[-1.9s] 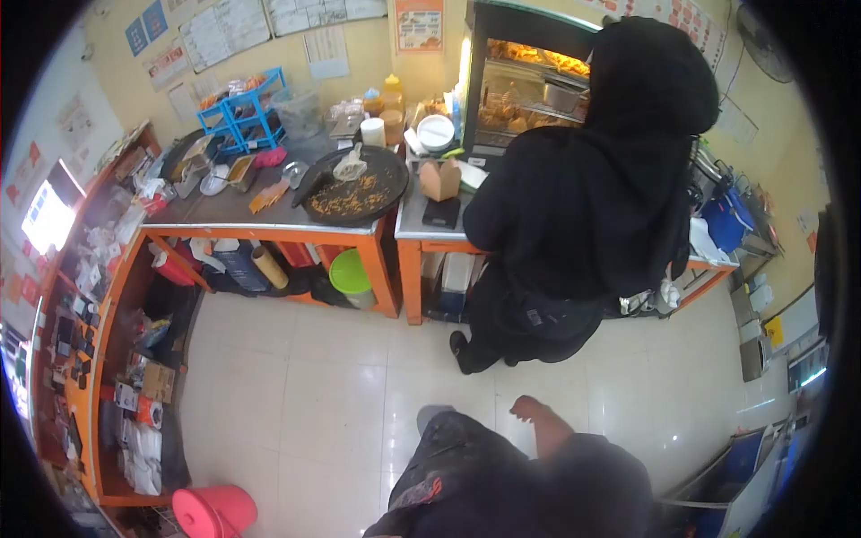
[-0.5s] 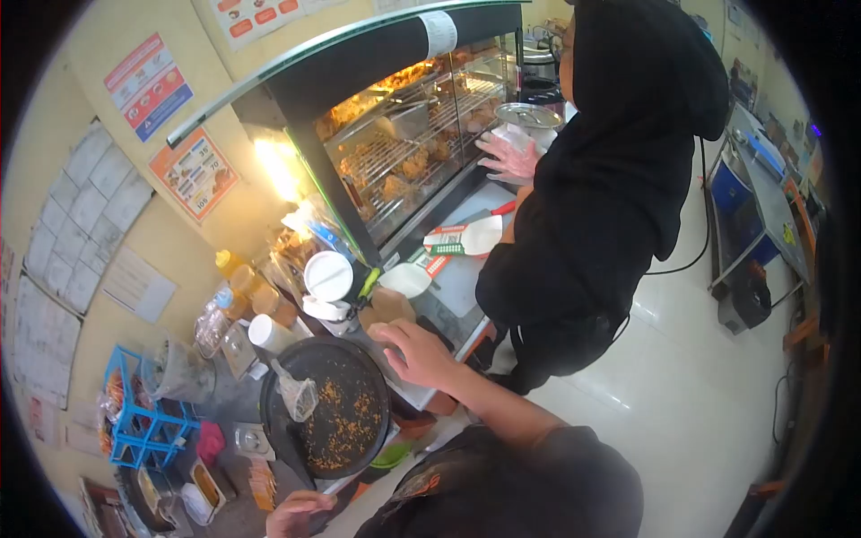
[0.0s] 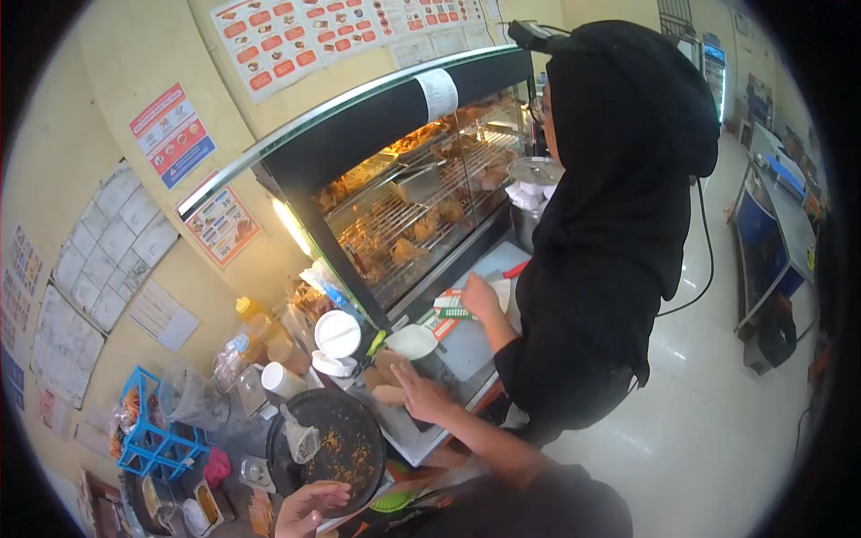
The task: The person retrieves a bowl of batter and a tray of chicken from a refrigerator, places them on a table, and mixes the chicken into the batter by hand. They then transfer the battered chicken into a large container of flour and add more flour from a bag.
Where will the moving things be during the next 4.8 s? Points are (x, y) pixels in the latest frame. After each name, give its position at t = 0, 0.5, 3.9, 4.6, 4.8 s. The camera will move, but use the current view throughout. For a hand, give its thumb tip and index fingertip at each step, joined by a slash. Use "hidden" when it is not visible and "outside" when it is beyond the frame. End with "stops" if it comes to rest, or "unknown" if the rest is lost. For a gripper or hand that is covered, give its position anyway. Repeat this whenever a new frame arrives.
left hand: (318, 517)/(337, 488) (359, 495)/(377, 467) outside (509, 514)/(503, 516) (534, 504)/(530, 509)
right hand: (406, 393)/(397, 362) (409, 413)/(393, 390) (512, 500)/(518, 481) (727, 477)/(732, 469) (743, 396)/(742, 392)

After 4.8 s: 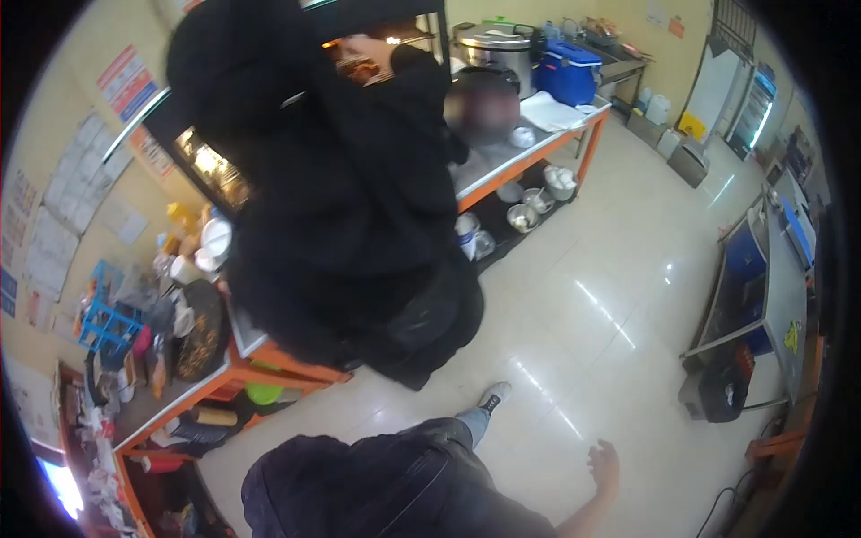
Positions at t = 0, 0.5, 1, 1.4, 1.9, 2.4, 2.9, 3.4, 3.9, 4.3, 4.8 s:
left hand: (353, 436)/(350, 440) (485, 393)/(482, 395) (590, 318)/(588, 320) (622, 197)/(621, 199) (681, 147)/(680, 149) (694, 165)/(691, 168) (729, 110)/(726, 109) (722, 141)/(720, 142) (739, 133)/(738, 133) (762, 104)/(763, 105) (747, 106)/(745, 104)
right hand: (593, 453)/(600, 446) (657, 369)/(654, 374) (705, 245)/(703, 251) (699, 215)/(697, 218) (722, 265)/(721, 271) (743, 189)/(742, 193) (767, 154)/(768, 157) (780, 115)/(781, 112) (781, 118)/(782, 115) (776, 112)/(777, 110) (770, 156)/(772, 159)

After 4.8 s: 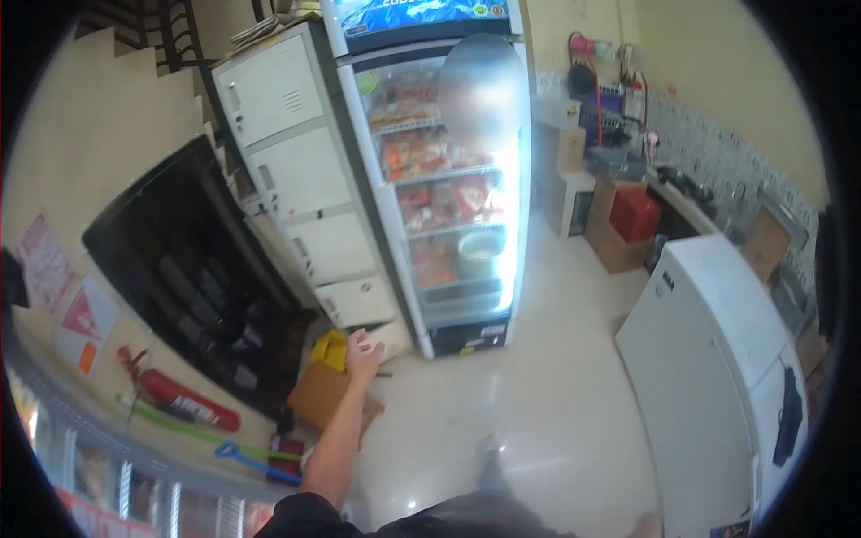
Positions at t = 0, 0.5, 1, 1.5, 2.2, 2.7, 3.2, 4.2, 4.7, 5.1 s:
metal bowl of batter: (479, 247) (479, 247) (479, 247) (479, 247) (468, 267) (430, 335) (396, 434) hidden hidden hidden
black-framed glass fridge door: (441, 191) (429, 161) (473, 145) (571, 212) (599, 247) (546, 235) (452, 268) (428, 333) (428, 333) hidden
white-framed glass fridge door with poster: (148, 491) hidden hidden hidden hidden hidden hidden outside hidden outside
left hand: (375, 341)/(358, 331) (369, 192)/(376, 198) (374, 228)/(387, 235) (480, 254)/(486, 268) (465, 287)/(466, 290) (433, 366)/(429, 365) (413, 464)/(409, 462) outside unknown
right hand: (623, 486)/(636, 479) (545, 398)/(556, 398) (417, 231)/(429, 212) (517, 188)/(559, 166) (663, 192)/(648, 174) (559, 201)/(571, 166) (429, 201)/(463, 170) unknown

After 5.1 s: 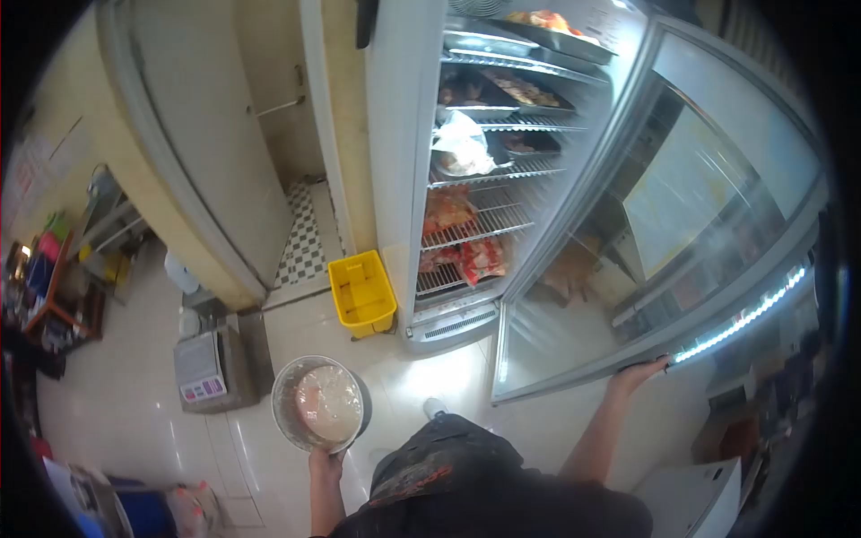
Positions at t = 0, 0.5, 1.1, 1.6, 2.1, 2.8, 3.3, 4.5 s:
metal bowl of batter: (320, 403) (355, 405) (395, 435) (397, 510) outside hidden hidden hidden
metal tray of raw chicken: (527, 93) (527, 93) (543, 88) (569, 124) (502, 307) outside hidden hidden
white-framed glass fridge door with poster: (659, 235) (567, 313) stops
left hand: (329, 445)/(325, 434) (371, 438)/(364, 427) (432, 443)/(420, 438) (436, 522)/(428, 516) outside unknown
right hand: (668, 358)/(659, 340) (667, 243)/(666, 227) (568, 92)/(565, 95) (563, 132)/(546, 126) (472, 399)/(460, 372) outside unknown

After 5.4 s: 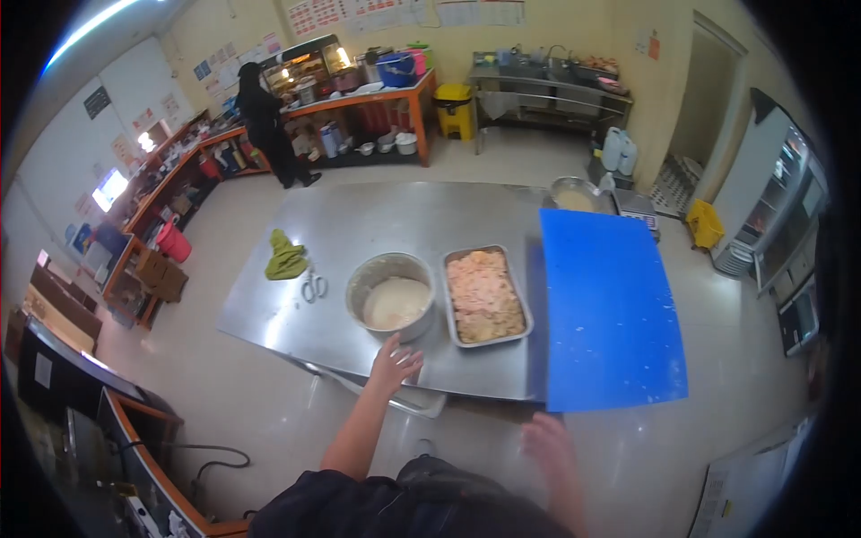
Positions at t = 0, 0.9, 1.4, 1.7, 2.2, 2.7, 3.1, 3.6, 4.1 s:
left hand: (399, 343)/(402, 342) (762, 318)/(761, 323) (726, 301)/(724, 292) unknown
right hand: (544, 430)/(540, 419) (780, 444)/(780, 443) unknown

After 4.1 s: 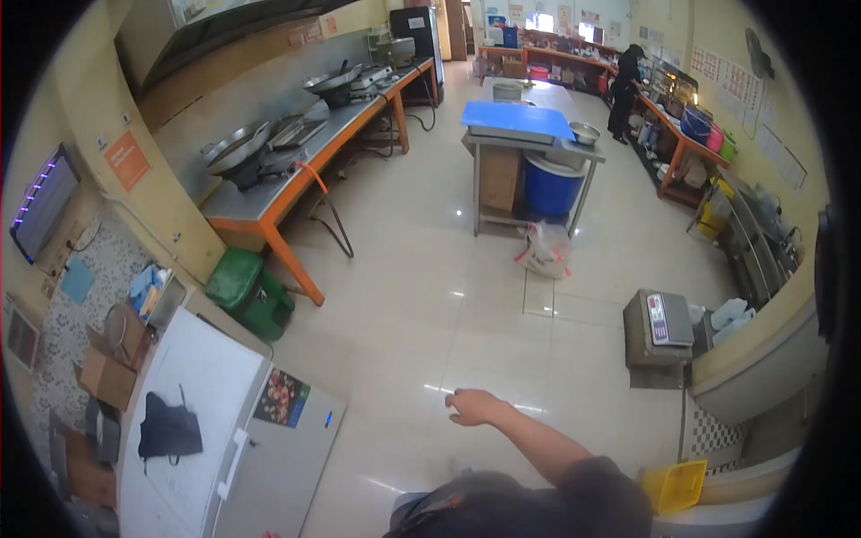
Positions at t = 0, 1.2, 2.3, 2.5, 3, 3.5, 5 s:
clear plastic glove: hidden hidden (145, 237) (172, 218) (284, 163) (360, 126) (425, 65)
left hand: (276, 535)/(267, 534) (176, 281)/(172, 281) (151, 239)/(150, 238) (179, 223)/(178, 221) (279, 174)/(279, 173) (348, 144)/(350, 145) (376, 96)/(378, 100)
right hand: (450, 416)/(448, 405) (317, 227)/(320, 223) (164, 235)/(157, 234) (175, 211)/(176, 215) (283, 155)/(289, 162) (358, 124)/(365, 117) (423, 62)/(428, 64)

